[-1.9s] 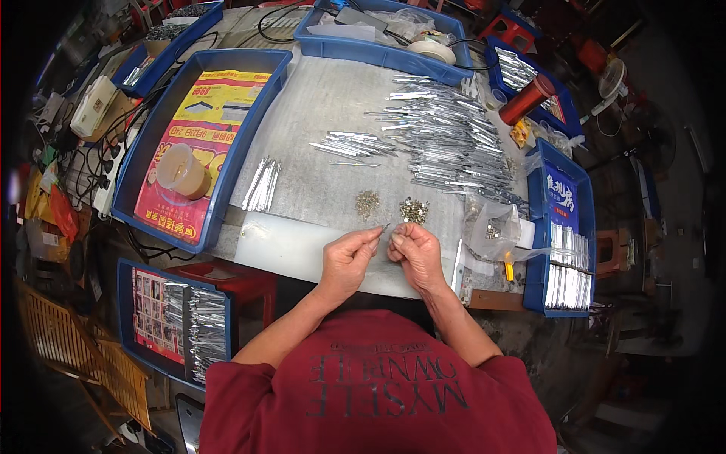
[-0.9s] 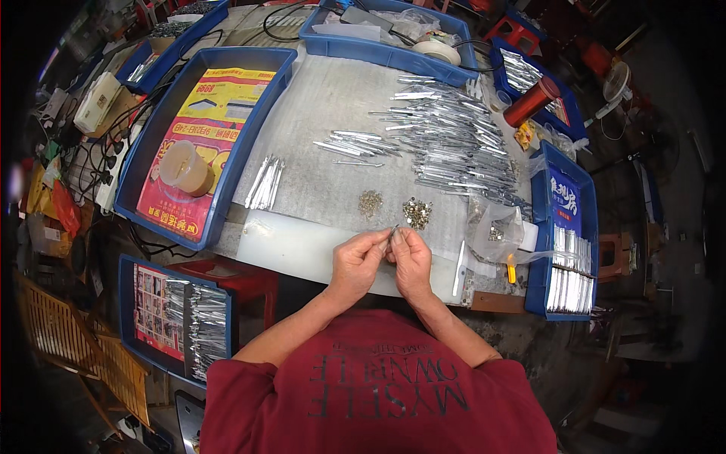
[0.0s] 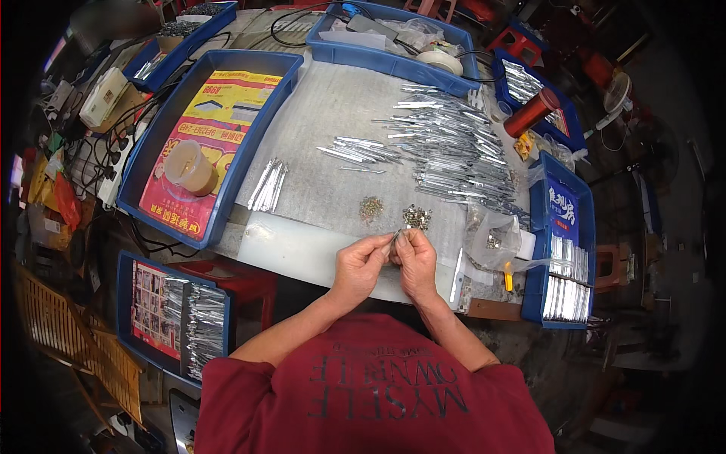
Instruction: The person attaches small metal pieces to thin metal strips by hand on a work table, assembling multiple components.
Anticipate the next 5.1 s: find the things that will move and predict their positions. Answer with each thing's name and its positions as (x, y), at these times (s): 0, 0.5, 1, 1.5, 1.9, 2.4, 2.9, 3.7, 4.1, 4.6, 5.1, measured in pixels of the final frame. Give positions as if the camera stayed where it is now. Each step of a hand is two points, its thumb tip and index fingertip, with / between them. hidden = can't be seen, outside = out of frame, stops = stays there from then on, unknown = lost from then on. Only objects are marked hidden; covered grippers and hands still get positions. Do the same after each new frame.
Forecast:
thin silver metal strip: (394, 236) (392, 235) (391, 236) (392, 234) (392, 234) (393, 235) (396, 238) (395, 238) (395, 239) (399, 241) (402, 249)
right hand: (403, 234)/(395, 241) (403, 233)/(393, 239) (396, 239)/(387, 238) (398, 234)/(388, 242) (399, 235)/(393, 239) (400, 234)/(391, 243) (409, 228)/(403, 228) (405, 230)/(402, 233) (396, 242)/(399, 242) (403, 243)/(403, 246) (411, 253)/(409, 252)

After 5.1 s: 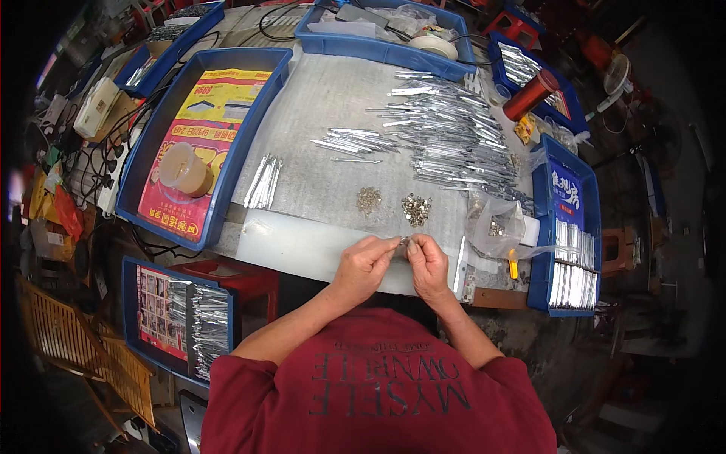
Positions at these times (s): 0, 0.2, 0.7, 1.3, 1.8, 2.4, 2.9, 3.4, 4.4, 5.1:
thin silver metal strip: (403, 239) (384, 248) (411, 256) (388, 260) (366, 225) (340, 182) hidden hidden hidden hidden
thin silver metal strip: (357, 160) (357, 160) (357, 160) (357, 160) (357, 160) (357, 160) (357, 160) (357, 160) (379, 244) (357, 229)
left hand: (390, 250)/(398, 235) (366, 257)/(379, 248) (397, 270)/(411, 258) (371, 276)/(385, 262) (393, 272)/(405, 258) (333, 198)/(340, 186) (269, 166)/(271, 161) (348, 165)/(346, 161) (372, 251)/(375, 243) (351, 238)/(351, 232)
right hand: (412, 243)/(410, 242) (431, 251)/(429, 248) (435, 252)/(431, 250) (438, 252)/(433, 250) (445, 252)/(441, 248) (446, 248)/(441, 246) (442, 250)/(437, 246) (438, 250)/(434, 247) (399, 238)/(395, 230) (385, 221)/(384, 216)

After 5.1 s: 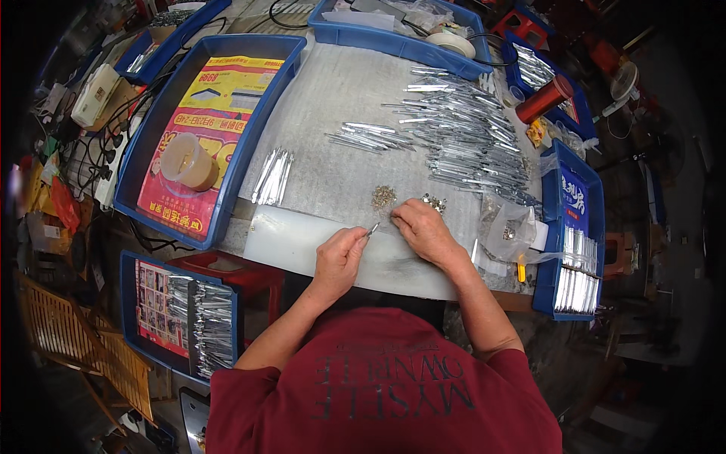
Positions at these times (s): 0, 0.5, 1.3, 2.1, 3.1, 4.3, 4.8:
thin silver metal strip: (372, 230) (372, 231) (375, 232) (382, 233) (386, 237) stops
left hand: (364, 238)/(364, 232) (364, 237)/(365, 232) (366, 237)/(367, 230) (375, 242)/(381, 236) (379, 245)/(383, 242) unknown
right hand: (398, 221)/(397, 216) (393, 222)/(396, 219) (398, 226)/(398, 223) (392, 239)/(391, 239) (393, 240)/(394, 237) (396, 239)/(398, 242) (400, 238)/(394, 244)

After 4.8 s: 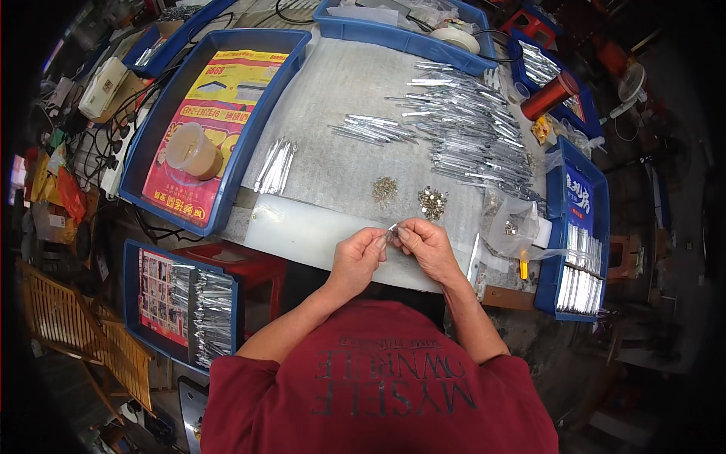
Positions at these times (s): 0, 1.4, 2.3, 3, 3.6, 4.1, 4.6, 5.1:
right hand: (401, 230)/(394, 235) (413, 233)/(410, 234) (443, 219)/(445, 215) (449, 224)/(451, 222) (447, 222)/(449, 224) (447, 222)/(448, 221) (414, 231)/(410, 231) (411, 231)/(407, 233)

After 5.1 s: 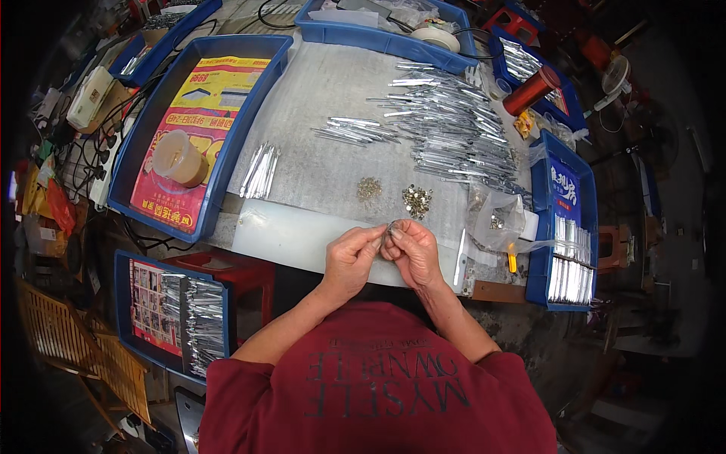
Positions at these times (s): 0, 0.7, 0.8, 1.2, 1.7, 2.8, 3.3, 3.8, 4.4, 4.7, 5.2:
thin silver metal strip: (387, 228) (386, 229) (387, 229) (390, 226) (390, 225) (392, 225) (392, 226) (400, 227) (384, 238) (378, 255) (398, 251)
left hand: (379, 238)/(385, 226) (378, 239)/(385, 227) (379, 239)/(384, 227) (380, 237)/(387, 224) (381, 236)/(387, 222) (385, 239)/(390, 225) (384, 239)/(390, 225) (392, 242)/(398, 228) (368, 249)/(381, 237) (360, 270)/(376, 256) (378, 266)/(397, 254)
right hand: (396, 230)/(393, 232) (396, 229)/(388, 233) (397, 228)/(387, 232) (396, 226)/(385, 230) (400, 221)/(391, 229) (399, 221)/(393, 221) (394, 229)/(397, 229) (401, 230)/(404, 233) (427, 235)/(424, 233) (432, 242)/(430, 239) (444, 240)/(439, 236)

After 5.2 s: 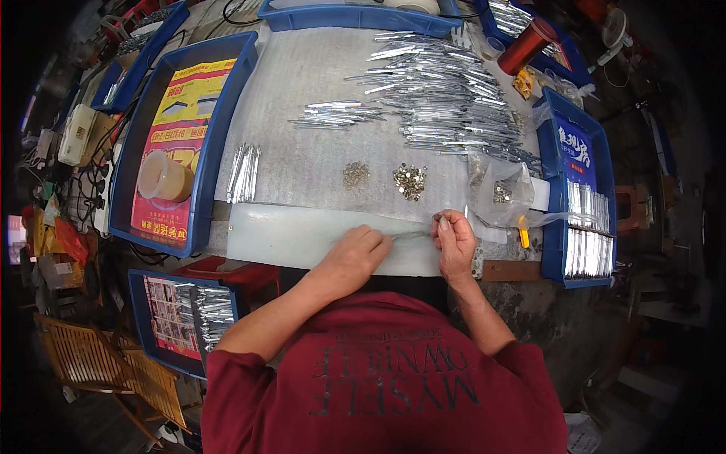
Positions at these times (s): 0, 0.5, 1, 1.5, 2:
left hand: (374, 257)/(392, 242) (388, 234)/(400, 219) (241, 167)/(237, 161) (249, 173)/(244, 166) unknown
right hand: (443, 220)/(438, 215) (445, 220)/(440, 215) (441, 217)/(436, 215) (441, 218)/(435, 215) (451, 210)/(447, 204)

